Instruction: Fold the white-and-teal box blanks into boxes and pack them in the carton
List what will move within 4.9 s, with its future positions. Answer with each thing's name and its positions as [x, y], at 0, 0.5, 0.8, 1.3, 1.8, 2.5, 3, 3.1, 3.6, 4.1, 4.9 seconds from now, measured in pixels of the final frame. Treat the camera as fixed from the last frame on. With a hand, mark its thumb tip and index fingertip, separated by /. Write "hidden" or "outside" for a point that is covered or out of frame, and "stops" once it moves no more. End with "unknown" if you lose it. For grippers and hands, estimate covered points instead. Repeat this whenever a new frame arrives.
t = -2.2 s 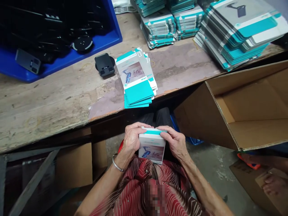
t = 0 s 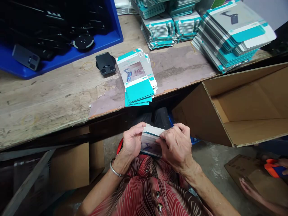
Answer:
white-and-teal product box: [152, 140] [154, 142] [151, 150] [153, 153] [156, 137] [149, 140] [151, 138] [153, 139] [154, 139] [149, 142] [153, 138]
left hand: [144, 128]/[149, 128] [146, 125]/[148, 127] [143, 131]/[145, 134] [137, 127]/[141, 130] [157, 115]/[162, 122] unknown
right hand: [163, 136]/[162, 142] [164, 131]/[163, 135] [164, 140]/[159, 142] [186, 143]/[190, 128] [165, 124]/[167, 118] [166, 119]/[165, 125] [166, 120]/[166, 123] [166, 121]/[168, 125] [167, 127]/[167, 123] [155, 123]/[160, 129] [158, 122]/[163, 128]

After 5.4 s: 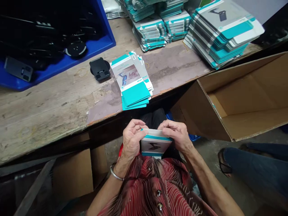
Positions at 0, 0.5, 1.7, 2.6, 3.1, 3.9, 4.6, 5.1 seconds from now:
white-and-teal product box: [154, 143] [153, 143] [155, 138] [153, 141] [154, 143] [155, 148] [155, 130] [156, 151]
left hand: [148, 130]/[143, 125] [146, 127]/[143, 124] [148, 125]/[150, 118] [146, 128]/[151, 127] [149, 136]/[150, 136] [154, 154]/[151, 142] [137, 139]/[137, 133] [154, 150]/[154, 140]
right hand: [160, 129]/[160, 131] [162, 129]/[160, 126] [164, 127]/[163, 119] [161, 130]/[158, 129] [159, 134]/[157, 133] [157, 155]/[156, 143] [180, 124]/[180, 134] [158, 137]/[160, 141]

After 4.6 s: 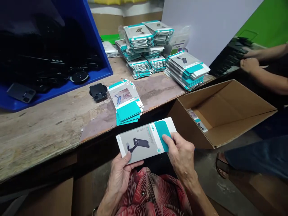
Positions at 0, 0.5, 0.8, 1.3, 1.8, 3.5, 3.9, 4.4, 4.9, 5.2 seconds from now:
white-and-teal product box: [146, 142] [147, 162] [150, 159] [151, 155] [150, 150] [127, 159] [138, 161] [134, 160] [133, 155] [139, 155]
black folding phone stand: [99, 92] [99, 92] [99, 92] [99, 92] [99, 92] hidden [148, 151] hidden hidden hidden
left hand: [130, 152]/[130, 147] [146, 162]/[145, 149] [147, 162]/[149, 153] [148, 157]/[149, 151] [148, 153]/[146, 157] [124, 150]/[130, 146] [139, 147]/[143, 140] [133, 146]/[136, 142] [123, 138]/[127, 139] [128, 142]/[130, 142]
right hand: [165, 134]/[167, 144] [149, 147]/[150, 151] [151, 156]/[150, 155] [153, 153]/[152, 150] [157, 152]/[155, 158] unknown

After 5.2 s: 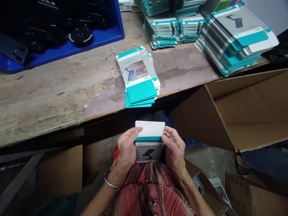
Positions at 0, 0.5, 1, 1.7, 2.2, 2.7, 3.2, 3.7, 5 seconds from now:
white-and-teal product box: [149, 145] [152, 148] [155, 150] [160, 150] [157, 148] [162, 151] [157, 149] [159, 154] [151, 144]
left hand: [139, 128]/[140, 129] [149, 136]/[142, 137] [149, 145]/[150, 131] [156, 148]/[154, 132] [150, 142]/[148, 147] [155, 144]/[168, 142] [150, 146]/[150, 144] [152, 152]/[149, 148] [149, 134]/[149, 126]
right hand: [163, 135]/[163, 128] [158, 132]/[159, 136] unknown

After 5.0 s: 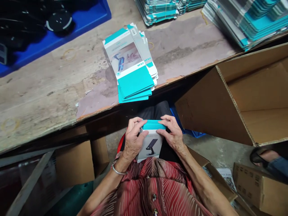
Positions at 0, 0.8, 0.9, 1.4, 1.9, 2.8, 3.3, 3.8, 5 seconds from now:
white-and-teal product box: [151, 140] [149, 142] [149, 142] [147, 145] [148, 140] [144, 144] [146, 150] [138, 152] [138, 157]
left hand: [148, 130]/[147, 122] [143, 131]/[137, 123] [144, 131]/[139, 123] [143, 130]/[142, 132] [143, 134]/[142, 132] [143, 133]/[140, 137] [145, 146]/[140, 153] unknown
right hand: [159, 129]/[159, 123] [160, 132]/[164, 131] [160, 132]/[163, 130] [158, 130]/[164, 133] [156, 132]/[158, 132] [152, 132]/[149, 132] [152, 147]/[147, 138] [141, 150]/[137, 139] [145, 149]/[139, 143]

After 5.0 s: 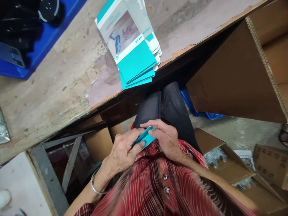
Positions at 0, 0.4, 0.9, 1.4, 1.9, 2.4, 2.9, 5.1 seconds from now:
white-and-teal product box: [145, 138] [148, 125] [173, 112] [188, 3] [183, 1] [183, 1] [176, 8] hidden
small stack of white-and-teal box blanks: [130, 42] [130, 42] [130, 42] [130, 42] [121, 46] outside [82, 70] outside
left hand: [143, 141]/[146, 136] [147, 137]/[142, 123] [167, 101]/[158, 95] [91, 33]/[68, 26] [119, 60]/[112, 50] unknown
right hand: [150, 131]/[144, 126] [156, 114]/[153, 106] [200, 82]/[190, 78] outside [123, 22]/[139, 33] [51, 51]/[58, 42] outside unknown

